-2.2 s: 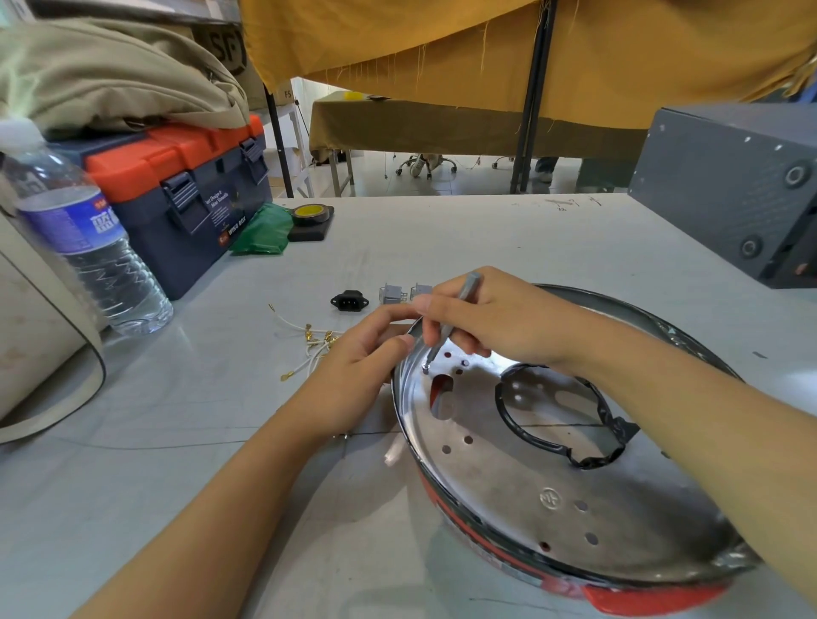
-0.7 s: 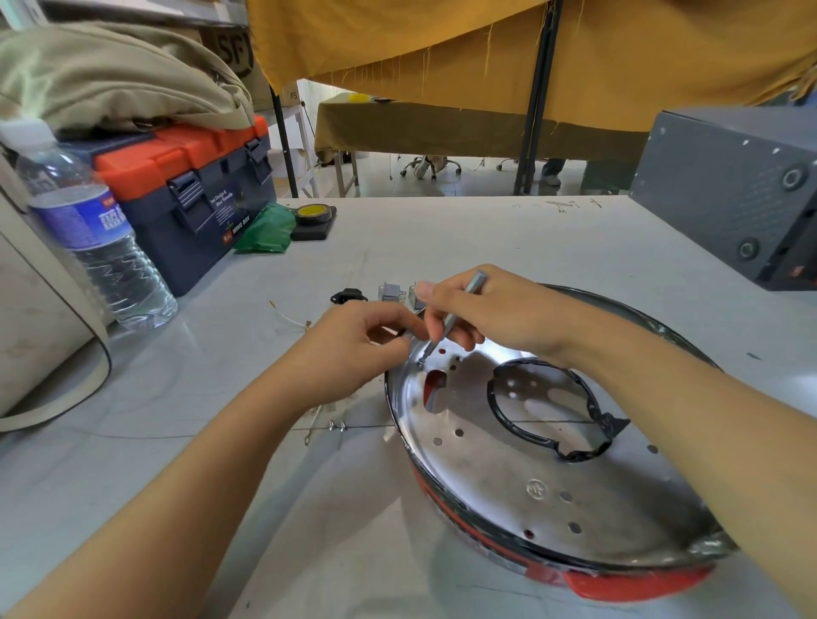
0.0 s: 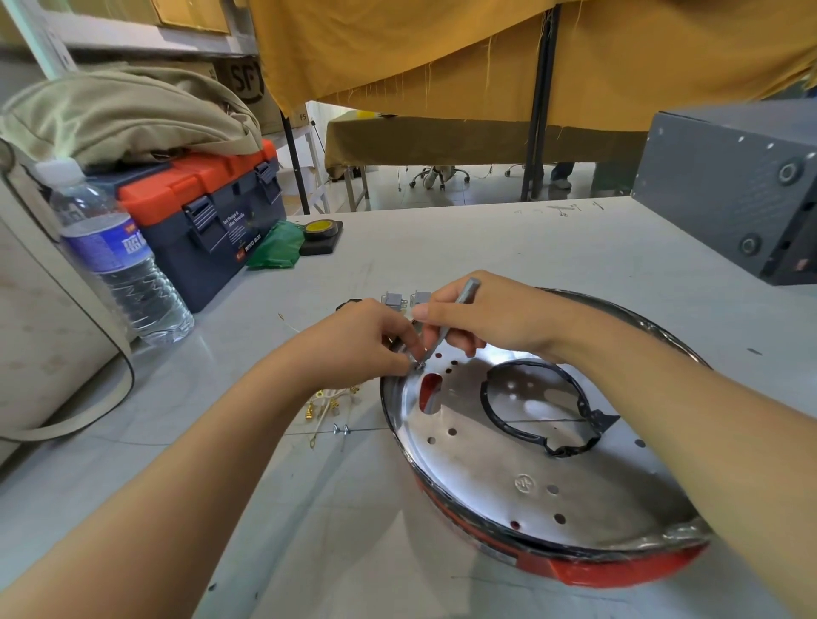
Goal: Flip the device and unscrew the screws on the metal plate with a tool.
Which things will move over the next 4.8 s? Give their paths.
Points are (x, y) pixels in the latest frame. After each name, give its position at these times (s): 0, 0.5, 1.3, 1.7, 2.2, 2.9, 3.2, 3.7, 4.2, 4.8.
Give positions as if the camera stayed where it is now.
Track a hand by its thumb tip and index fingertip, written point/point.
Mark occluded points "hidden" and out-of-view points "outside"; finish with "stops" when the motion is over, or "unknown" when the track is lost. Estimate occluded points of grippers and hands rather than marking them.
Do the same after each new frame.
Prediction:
round perforated metal plate: (543, 463) (543, 463) (543, 463) (543, 463) (543, 463) (545, 461) (555, 460) (571, 476) (571, 475) (576, 458)
red plastic ring casing: (574, 570) (574, 570) (574, 570) (574, 570) (574, 570) (558, 568) (589, 574) (573, 601) (546, 592) (545, 562)
slim gray screwdriver: (449, 320) (448, 315) (466, 272) (442, 268) (497, 294) (566, 307) (582, 330) (582, 346) (575, 359) (550, 346)
small silver screw: (416, 366) (418, 366) (410, 327) (351, 369) (355, 394) (360, 430) stops
left hand: (415, 358)/(429, 360) (420, 359)/(429, 357) (408, 334)/(413, 337) (345, 369)/(351, 365) (357, 421)/(374, 429) (417, 332)/(439, 323) (411, 339)/(432, 334) (426, 356)/(403, 385) (439, 315)/(452, 309) (427, 370)/(433, 339)
right hand: (405, 305)/(424, 347) (425, 323)/(426, 344) (436, 222)/(435, 299) (406, 220)/(414, 292) (447, 278)/(447, 329) (517, 285)/(501, 332) (527, 326)/(525, 361) (525, 347)/(524, 376) (523, 353)/(540, 381) (496, 353)/(510, 378)

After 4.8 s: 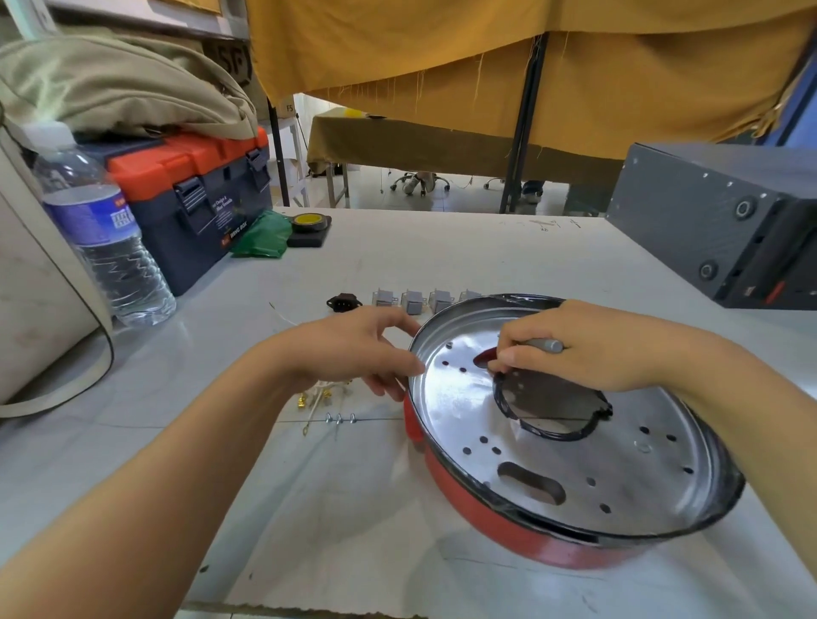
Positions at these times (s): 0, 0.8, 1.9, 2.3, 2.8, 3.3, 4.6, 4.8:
round perforated metal plate: (558, 452) (551, 463) stops
red plastic ring casing: (530, 544) (493, 546) (494, 550) (492, 548) stops
slim gray screwdriver: (543, 346) (475, 284) (469, 306) (457, 306) (455, 307) (452, 308) (451, 306) (440, 307)
left hand: (425, 363)/(430, 334) (416, 326)/(446, 318) (419, 324)/(449, 314) (421, 324)/(450, 314) (419, 324)/(453, 308) (416, 326)/(447, 310) (421, 321)/(447, 311) (419, 323)/(446, 317)
right hand: (493, 350)/(504, 374) (449, 254)/(445, 310) (443, 300)/(450, 316) (427, 306)/(441, 313) (428, 289)/(441, 317) (429, 291)/(459, 332) (424, 296)/(437, 320) (415, 296)/(444, 326)

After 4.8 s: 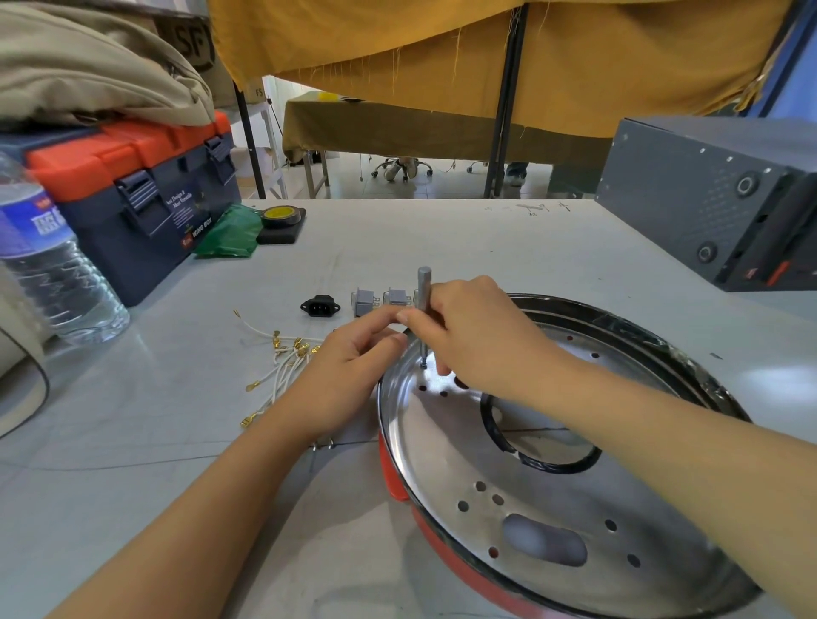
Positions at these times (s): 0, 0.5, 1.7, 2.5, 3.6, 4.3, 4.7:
slim gray screwdriver: (424, 313) (442, 314) (441, 314) (430, 311) (438, 315) (445, 313) (439, 307)
right hand: (396, 302)/(430, 336) (415, 305)/(427, 345) (418, 285)/(437, 327) (398, 290)/(422, 328) (400, 289)/(421, 334) (421, 301)/(431, 325) (414, 286)/(419, 321)

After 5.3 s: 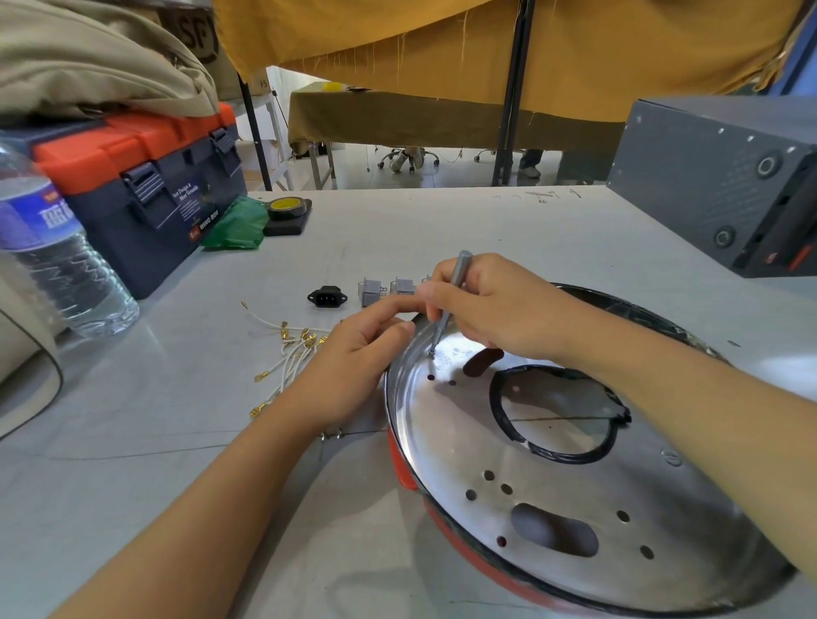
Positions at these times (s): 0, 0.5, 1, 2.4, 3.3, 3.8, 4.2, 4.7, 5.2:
red plastic ring casing: (495, 576) (495, 575) (495, 574) (496, 575) (568, 610) stops
slim gray screwdriver: (449, 299) (457, 299) (445, 295) (452, 294) (469, 303) (470, 298) (470, 298) (481, 268) (491, 225)
small silver screw: (431, 354) (431, 354) (431, 354) (431, 354) (431, 354) (439, 348) (443, 350) (442, 330) (391, 291)
left hand: (408, 321)/(443, 305) (406, 320)/(440, 306) (409, 320)/(442, 307) (409, 321)/(444, 308) (413, 326)/(451, 332) (420, 335)/(443, 338) (437, 340)/(440, 347) (431, 321)/(440, 328) (383, 286)/(396, 284)
right hand: (417, 281)/(432, 317) (419, 276)/(432, 323) (417, 287)/(424, 313) (429, 288)/(436, 313) (422, 274)/(448, 331) (427, 282)/(448, 328) (432, 267)/(448, 327) (448, 231)/(450, 300) (452, 187)/(445, 246)

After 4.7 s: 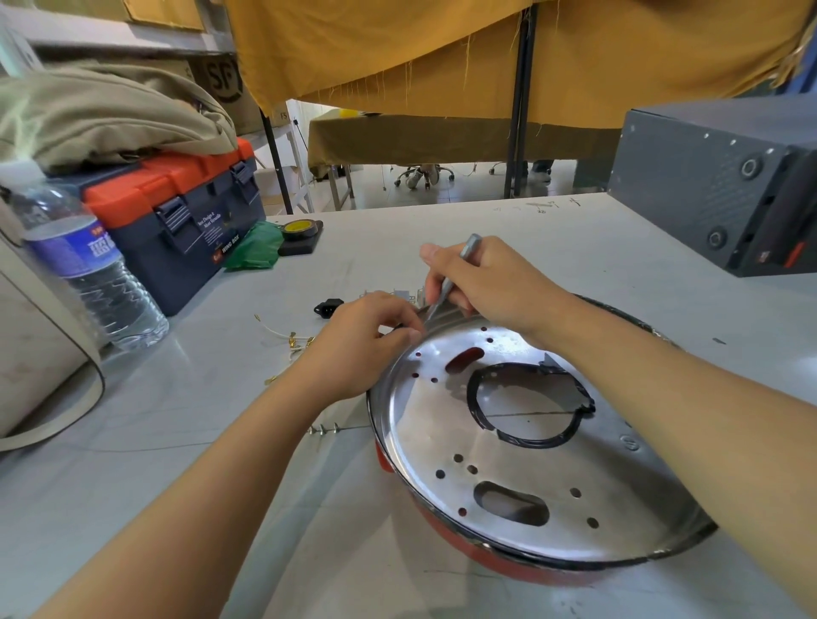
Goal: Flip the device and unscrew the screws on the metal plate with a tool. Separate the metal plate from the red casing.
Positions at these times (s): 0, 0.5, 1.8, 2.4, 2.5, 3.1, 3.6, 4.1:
round perforated metal plate: (530, 458) (530, 458) (530, 458) (521, 415) (504, 373) (501, 285) (493, 239) (486, 257)
red plastic ring casing: (498, 563) (498, 563) (498, 563) (498, 563) (498, 563) (498, 563) (498, 563) (500, 314)
slim gray screwdriver: (452, 276) (451, 238) (508, 309) (644, 289) (665, 264) (647, 250) (614, 218) (597, 230)
small silver screw: (423, 333) (371, 298) (329, 433) hidden hidden hidden hidden hidden
left hand: (415, 326)/(424, 332) (367, 295)/(377, 292) (365, 340)/(368, 355) (367, 341)/(383, 346) (357, 324)/(372, 322) (399, 258)/(394, 263) (431, 306)/(439, 286) (441, 332)/(461, 317)
right hand: (421, 244)/(425, 305) (414, 208)/(415, 257) (465, 303)/(442, 314) (566, 293)/(560, 281) (586, 267)/(585, 246) (620, 259)/(629, 226) (583, 228)/(589, 208) (554, 244)/(557, 235)

